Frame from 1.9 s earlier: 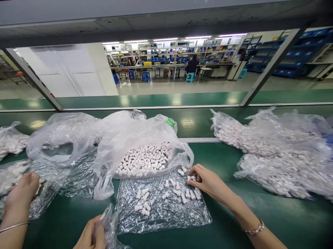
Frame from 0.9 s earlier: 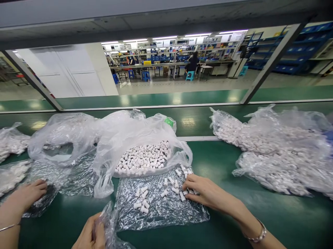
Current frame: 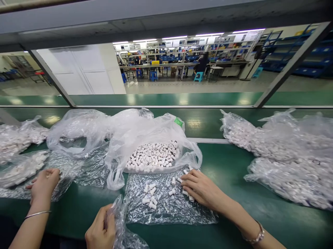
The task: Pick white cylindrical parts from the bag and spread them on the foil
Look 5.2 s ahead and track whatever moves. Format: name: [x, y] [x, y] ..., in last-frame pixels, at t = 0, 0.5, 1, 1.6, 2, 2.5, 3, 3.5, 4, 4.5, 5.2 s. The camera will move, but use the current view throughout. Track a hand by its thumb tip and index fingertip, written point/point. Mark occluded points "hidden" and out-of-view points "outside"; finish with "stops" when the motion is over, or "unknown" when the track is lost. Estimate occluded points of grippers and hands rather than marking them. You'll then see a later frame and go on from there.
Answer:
crumpled clear plastic bag: [123, 227] [124, 238] [124, 242] [123, 239] [122, 236] [121, 229] stops
cluster of white cylindrical parts: [187, 193] hidden hidden [196, 190] stops
handful of white cylindrical parts: hidden hidden hidden hidden hidden hidden [173, 148] [171, 157] [169, 159] [177, 148] [169, 169]
right hand: [184, 189]/[180, 188] [169, 192]/[167, 191] [156, 188]/[157, 189] [142, 206]/[139, 199] [155, 178]/[156, 180] [171, 164]/[172, 164] [172, 146]/[170, 148] [169, 158]/[172, 159] [165, 161]/[169, 160] [175, 143]/[169, 148] [167, 172]/[168, 170]

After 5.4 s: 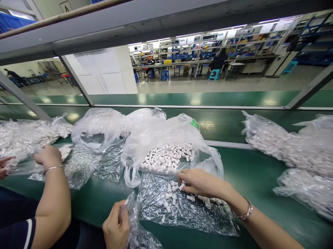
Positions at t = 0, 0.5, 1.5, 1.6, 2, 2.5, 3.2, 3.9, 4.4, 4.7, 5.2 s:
handful of white cylindrical parts: [183, 185] [181, 195] [181, 195] [181, 195] [181, 195] [181, 195] [181, 195] [181, 195] hidden hidden hidden
handful of white cylindrical parts: hidden hidden [176, 164] [176, 164] [184, 158] [175, 170] [175, 167] [183, 175] [183, 183] stops
right hand: [183, 189]/[183, 186] [179, 163]/[177, 162] [174, 163]/[177, 164] [174, 165]/[176, 165] [181, 153]/[178, 159] [174, 171]/[176, 172] [171, 167]/[171, 167] [177, 178]/[180, 181] [186, 162]/[186, 163] [187, 159]/[188, 157] [184, 152]/[185, 152]

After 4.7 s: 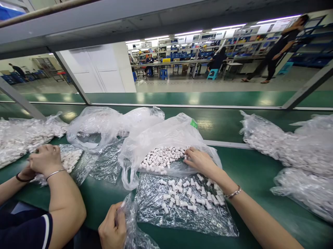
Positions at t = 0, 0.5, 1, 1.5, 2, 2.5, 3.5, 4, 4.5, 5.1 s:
handful of white cylindrical parts: [186, 156] [187, 151] [186, 153] [171, 184] [171, 182] [171, 182] hidden hidden hidden hidden
handful of white cylindrical parts: hidden hidden hidden hidden [172, 160] [169, 164] [163, 174] [165, 181] [165, 181] hidden
right hand: [185, 159]/[187, 157] [183, 152]/[184, 151] [185, 149]/[184, 153] [169, 186]/[169, 186] [172, 161]/[172, 161] [168, 164]/[172, 164] [163, 178]/[163, 173] [165, 161]/[165, 160] [167, 150]/[166, 155] unknown

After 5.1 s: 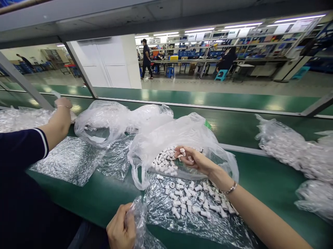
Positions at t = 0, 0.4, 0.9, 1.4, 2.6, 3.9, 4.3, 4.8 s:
handful of white cylindrical parts: [179, 159] [176, 160] [179, 184] [180, 183] hidden hidden hidden hidden
handful of white cylindrical parts: hidden hidden hidden [181, 157] [190, 160] [195, 186] [193, 185] hidden

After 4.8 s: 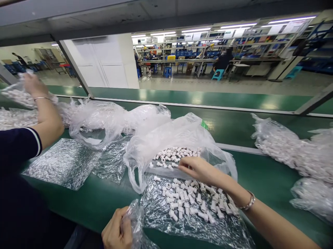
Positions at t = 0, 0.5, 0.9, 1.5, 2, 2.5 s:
handful of white cylindrical parts: hidden [178, 160] [176, 167] [187, 159] [183, 153] [169, 156]
right hand: [179, 167]/[181, 171] [177, 159]/[179, 160] [178, 165]/[176, 164] [183, 151]/[182, 161] [179, 148]/[177, 156] [169, 160]/[171, 158]

